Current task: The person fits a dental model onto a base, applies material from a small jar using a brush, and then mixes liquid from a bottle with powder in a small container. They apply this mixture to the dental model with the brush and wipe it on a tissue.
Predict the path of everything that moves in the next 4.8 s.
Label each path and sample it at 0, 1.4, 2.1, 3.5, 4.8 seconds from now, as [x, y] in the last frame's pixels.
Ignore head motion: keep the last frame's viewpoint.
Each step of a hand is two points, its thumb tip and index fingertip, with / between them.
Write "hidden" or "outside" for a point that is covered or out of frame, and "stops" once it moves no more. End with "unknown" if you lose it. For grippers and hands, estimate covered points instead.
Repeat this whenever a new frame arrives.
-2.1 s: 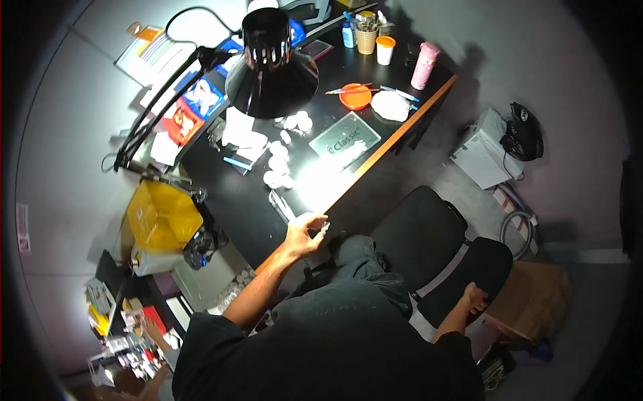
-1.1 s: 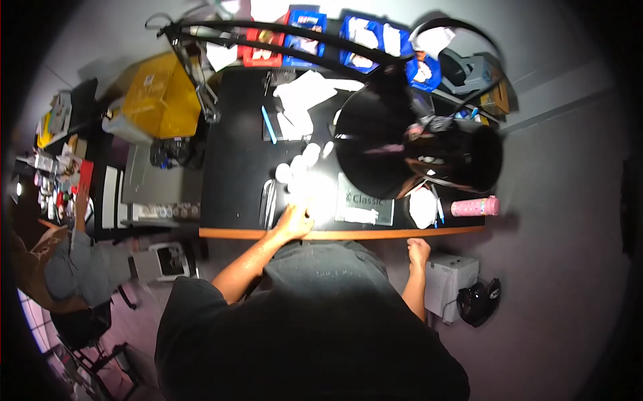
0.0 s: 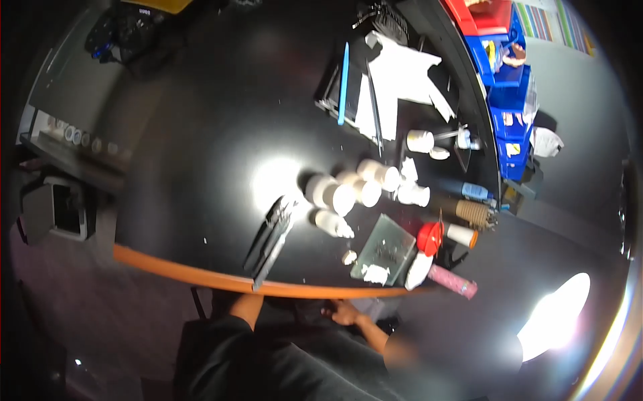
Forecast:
white plaster dental model: hidden [489, 14] [489, 14] [489, 14] outside
left hand: [270, 269]/[266, 256] [292, 274]/[290, 260] [345, 282]/[335, 289] [438, 207]/[437, 196] outside
right hand: [321, 311]/[325, 294] [315, 262]/[337, 252] [314, 256]/[330, 247] [404, 295]/[405, 291] [402, 252]/[403, 249]

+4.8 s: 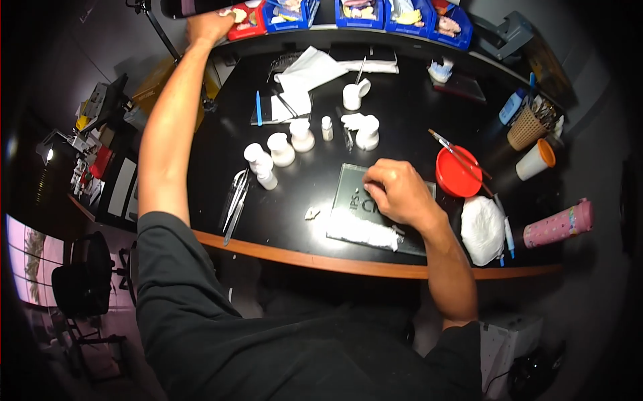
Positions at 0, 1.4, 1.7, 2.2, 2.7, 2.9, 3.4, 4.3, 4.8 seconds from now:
white plaster dental model: [238, 15] [358, 158] [360, 162] [355, 161] [347, 172] stops
left hand: [228, 16]/[219, 13] [355, 175]/[346, 166] [355, 179]/[346, 174] [349, 172]/[340, 169] [352, 177]/[349, 159] [355, 176]/[353, 155] [355, 175]/[355, 163] [348, 176]/[350, 156] [352, 178]/[353, 148]
right hand: [369, 184]/[369, 181] [361, 177]/[371, 169] [361, 179]/[372, 169] [364, 176]/[368, 168] [363, 174]/[366, 167] [365, 175]/[364, 163] [366, 176]/[363, 168] [363, 170]/[362, 160] [365, 174]/[366, 164]

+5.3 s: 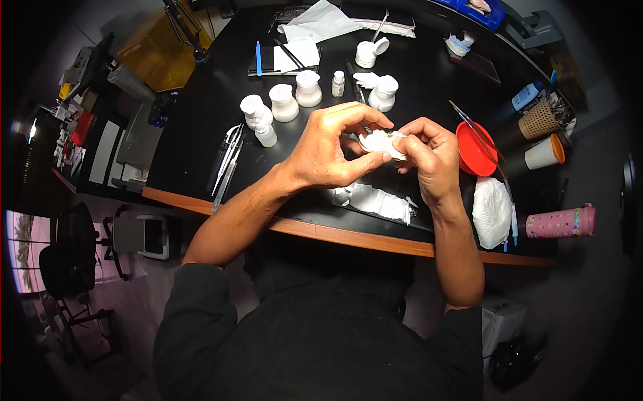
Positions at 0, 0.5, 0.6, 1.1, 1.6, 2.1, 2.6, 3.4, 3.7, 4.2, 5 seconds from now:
white plaster dental model: [383, 143] [384, 137] [383, 138] [391, 134] [391, 137] [386, 125] [385, 124] [377, 128] [373, 125] outside outside
left hand: [384, 157]/[386, 126] [383, 147]/[385, 112] [386, 146]/[389, 114] [378, 142]/[386, 124] [378, 145]/[388, 129] [380, 147]/[377, 115] [384, 151]/[384, 105] [388, 156]/[382, 104] [384, 152]/[377, 102] outside outside
right hand: [398, 138]/[395, 139] [398, 138]/[392, 123] [396, 139]/[392, 120] [402, 140]/[402, 118] [397, 140]/[399, 118] [399, 141]/[406, 129] [390, 141]/[393, 131] [398, 136]/[396, 126] [405, 130]/[402, 124] [399, 135]/[400, 133] [398, 136]/[404, 135]

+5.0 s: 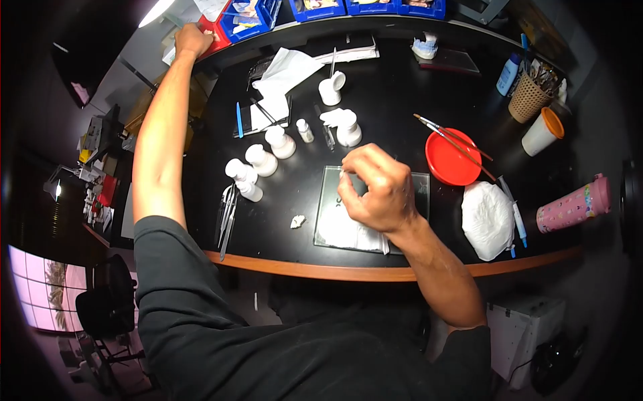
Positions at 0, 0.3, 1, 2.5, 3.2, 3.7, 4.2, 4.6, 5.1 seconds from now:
large white tissue sheet: [287, 70] [287, 70] [287, 70] [242, 83] stops
left hand: [209, 34]/[201, 25] [233, 106]/[236, 96] [323, 186]/[322, 180] [324, 199]/[321, 196] [328, 192]/[318, 190] [333, 193]/[332, 185] [327, 183]/[331, 173] stops
right hand: [347, 174]/[352, 172] [339, 184]/[339, 181] [331, 186]/[328, 184] [254, 86]/[255, 82] [345, 197]/[337, 183] [457, 247]/[454, 239] unknown

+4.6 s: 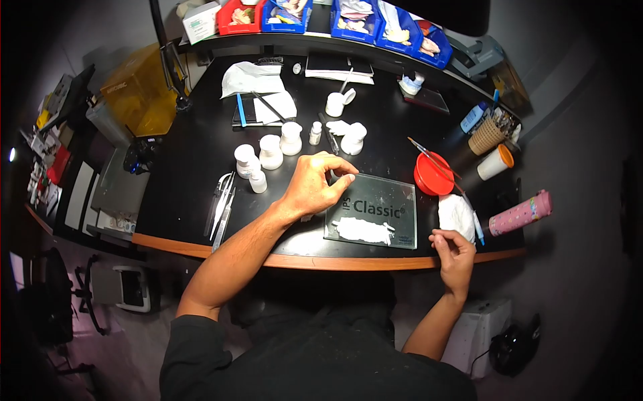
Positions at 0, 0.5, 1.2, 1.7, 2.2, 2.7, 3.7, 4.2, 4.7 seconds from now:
right hand: [436, 237]/[433, 231] [425, 232]/[424, 229] stops

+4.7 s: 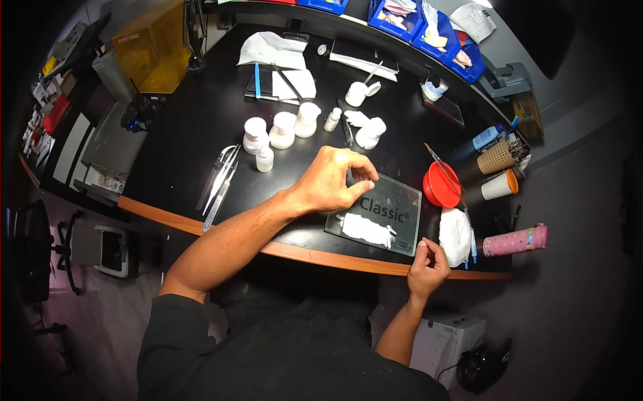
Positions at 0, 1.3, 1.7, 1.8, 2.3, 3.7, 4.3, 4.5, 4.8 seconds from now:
left hand: [369, 185]/[373, 178] [371, 185]/[374, 178] [371, 180]/[376, 172] [371, 179]/[376, 171] [371, 173]/[377, 162] [364, 171]/[365, 162] [364, 162]/[365, 156] [362, 162]/[365, 153] [361, 157]/[364, 148]
right hand: [423, 244]/[424, 241] [423, 244]/[423, 240] [423, 243]/[424, 239] [423, 243]/[424, 239] [423, 243]/[424, 240] [470, 253]/[473, 250] [512, 223]/[515, 217] [507, 230]/[509, 225] [496, 235]/[498, 230]

